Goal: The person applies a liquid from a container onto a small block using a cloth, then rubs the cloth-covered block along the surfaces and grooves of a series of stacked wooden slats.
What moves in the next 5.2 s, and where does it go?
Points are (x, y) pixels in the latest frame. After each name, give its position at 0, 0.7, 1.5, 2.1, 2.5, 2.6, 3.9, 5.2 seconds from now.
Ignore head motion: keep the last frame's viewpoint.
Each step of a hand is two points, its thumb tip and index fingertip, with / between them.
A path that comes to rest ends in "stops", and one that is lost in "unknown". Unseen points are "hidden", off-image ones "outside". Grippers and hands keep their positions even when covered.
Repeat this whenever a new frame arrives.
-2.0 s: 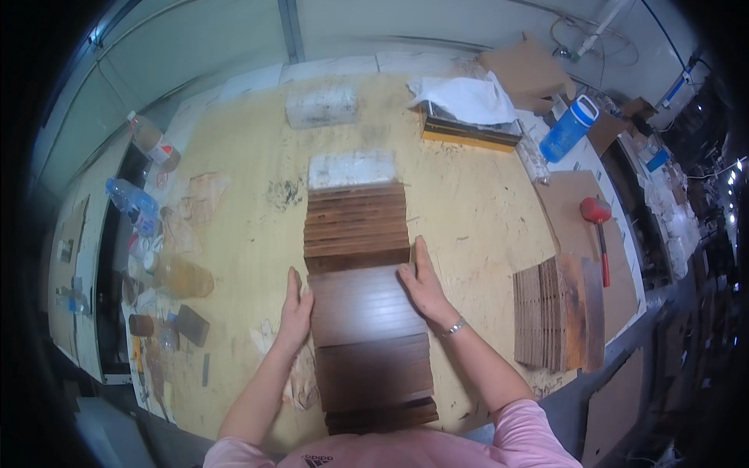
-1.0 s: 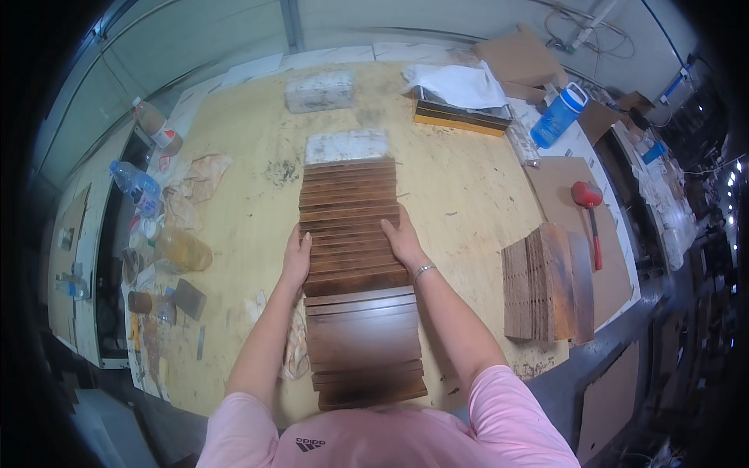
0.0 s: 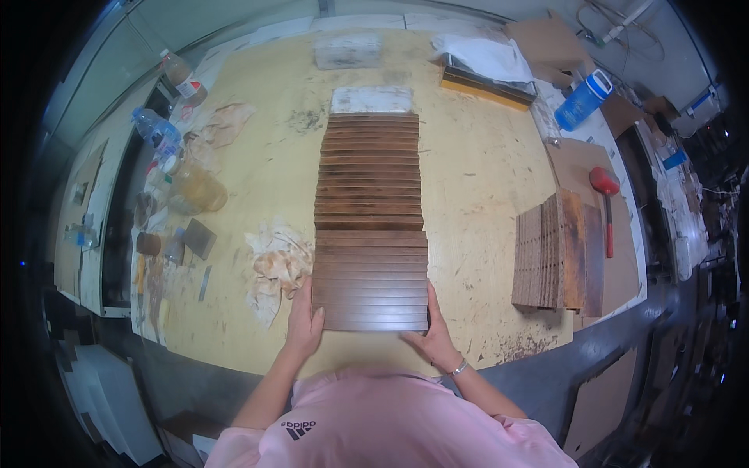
stained white cloth: (279, 267) (279, 267) (279, 267) (279, 267) (279, 267) (279, 267) (280, 239) (272, 256)
left hand: (323, 313)/(305, 278) (330, 254)/(312, 227) (336, 265)/(323, 230) (327, 350)/(312, 318) (326, 327)/(303, 292) (318, 297)/(306, 272) (279, 257)/(286, 236) (295, 273)/(293, 251)
right hand: (402, 334)/(427, 280) (413, 252)/(423, 227) (406, 254)/(420, 222) (418, 346)/(424, 312) (409, 333)/(432, 291) (407, 305)/(433, 268) (352, 213)/(373, 174) (350, 149)/(373, 117)

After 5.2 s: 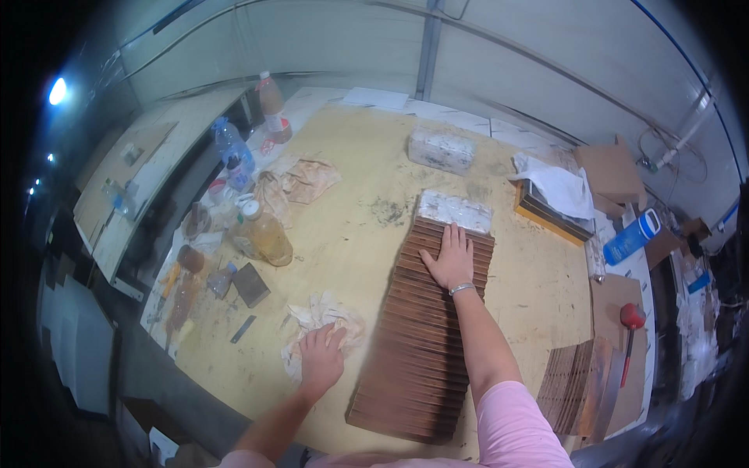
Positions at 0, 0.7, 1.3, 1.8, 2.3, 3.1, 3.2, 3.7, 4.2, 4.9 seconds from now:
small yellow sponge block: (184, 331) (184, 331) (187, 327) (182, 309) (183, 303) (188, 314) (196, 314) (295, 371) (411, 405) (446, 398)
left hand: (337, 351)/(342, 332) (349, 346)/(348, 325) (191, 339)/(186, 328) (185, 324)/(181, 313) (183, 315)/(180, 304) (181, 311)/(188, 305) (190, 314)/(198, 308) (288, 372)/(293, 351) (389, 410)/(411, 397) (417, 401)/(438, 394)
right hand: (421, 252)/(449, 226) (403, 337)/(421, 299) (425, 341)/(434, 307) (431, 343)/(441, 308) (432, 345)/(443, 309) (425, 345)/(438, 310) (421, 343)/(435, 309) (441, 375)/(482, 341) (414, 432)/(459, 392) (408, 430)/(450, 392)

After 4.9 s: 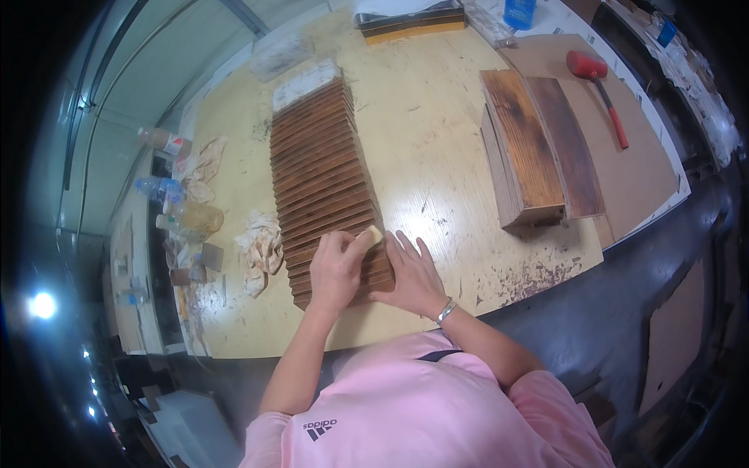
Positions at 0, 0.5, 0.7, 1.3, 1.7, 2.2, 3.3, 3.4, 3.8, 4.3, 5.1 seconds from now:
small yellow sponge block: (367, 239) (371, 251) (313, 261) (387, 257) (341, 260) (291, 282) (278, 277) (275, 278) (302, 273) (349, 284) (368, 281)
left hand: (349, 257)/(359, 238) (352, 270)/(361, 252) (312, 280)/(314, 261) (358, 276)/(366, 257) (331, 278)/(328, 258) (292, 295)/(283, 280) (273, 280)/(273, 269) (272, 281)/(272, 270) (299, 289)/(296, 267) (337, 295)/(351, 277) (350, 298)/(362, 281)
right hand: (374, 294)/(390, 233) (374, 295)/(391, 236) (372, 296)/(390, 234) (375, 292)/(389, 234) (374, 295)/(390, 232) (348, 202)/(351, 176) (341, 169)/(339, 134) (346, 169)/(348, 129) (397, 299)/(411, 228) (380, 296)/(399, 238) (379, 295)/(397, 237)

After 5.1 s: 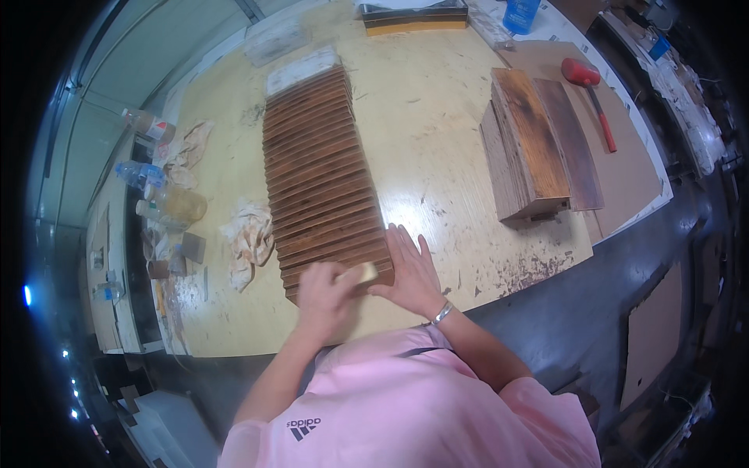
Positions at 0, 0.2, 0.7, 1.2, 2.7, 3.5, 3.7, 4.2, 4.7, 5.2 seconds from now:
small yellow sponge block: (364, 273) (332, 277) (259, 295) (273, 277) (348, 203) (265, 229) (271, 213) (331, 196) (356, 185) (377, 215)
left hand: (345, 291)/(358, 272) (323, 298)/(330, 276) (268, 310)/(257, 288) (283, 292)/(276, 274) (326, 219)/(347, 200) (262, 232)/(256, 217) (276, 224)/(270, 205) (323, 207)/(337, 191) (335, 190)/(347, 173) (359, 227)/(368, 206)

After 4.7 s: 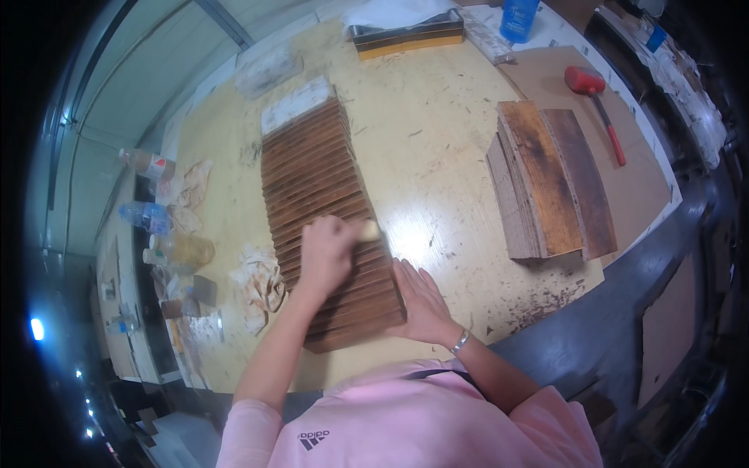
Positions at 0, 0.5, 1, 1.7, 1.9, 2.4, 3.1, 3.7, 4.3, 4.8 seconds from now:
small yellow sponge block: (364, 232) (387, 263) (366, 253) (260, 297) (276, 286) (344, 293) (368, 257) (331, 229) (369, 210) (352, 205)
left hand: (342, 238)/(353, 220) (369, 275)/(377, 255) (356, 268)/(364, 251) (266, 303)/(258, 292) (274, 287)/(271, 276) (335, 307)/(331, 292) (353, 274)/(348, 261) (325, 242)/(321, 229) (349, 223)/(361, 204) (344, 221)/(347, 199)
right hand: (387, 329)/(398, 260) (388, 329)/(399, 268) (386, 327)/(397, 261) (388, 327)/(398, 259) (392, 326)/(401, 258) (395, 327)/(401, 259) (396, 328)/(402, 260) (394, 327)/(402, 263) (383, 231)/(373, 206) (387, 230)/(378, 205)

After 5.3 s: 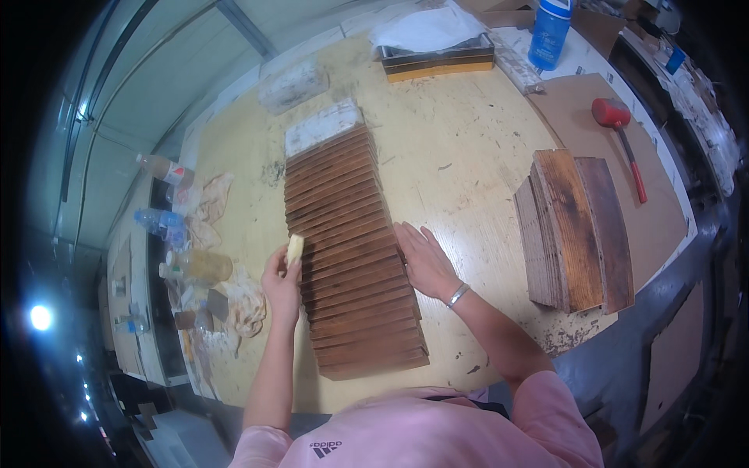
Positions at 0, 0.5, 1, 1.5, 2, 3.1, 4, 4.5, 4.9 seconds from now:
small yellow sponge block: (294, 249) (343, 240) (306, 239) (265, 257) (357, 199) (375, 198) (369, 183) (297, 211) (311, 222)
left hand: (299, 260)/(291, 247) (339, 255)/(344, 234) (301, 253)/(301, 235) (263, 255)/(258, 246) (360, 213)/(353, 191) (362, 207)/(371, 192) (354, 193)/(367, 177) (291, 210)/(292, 196) (297, 219)/(308, 211)
right hand: (412, 257)/(398, 224) (407, 259)/(394, 228) (411, 256)/(394, 227) (399, 226)/(386, 199) (407, 230)/(394, 206) (400, 237)/(398, 224) (398, 236)/(395, 222) (402, 236)/(399, 222) (407, 235)/(401, 219)

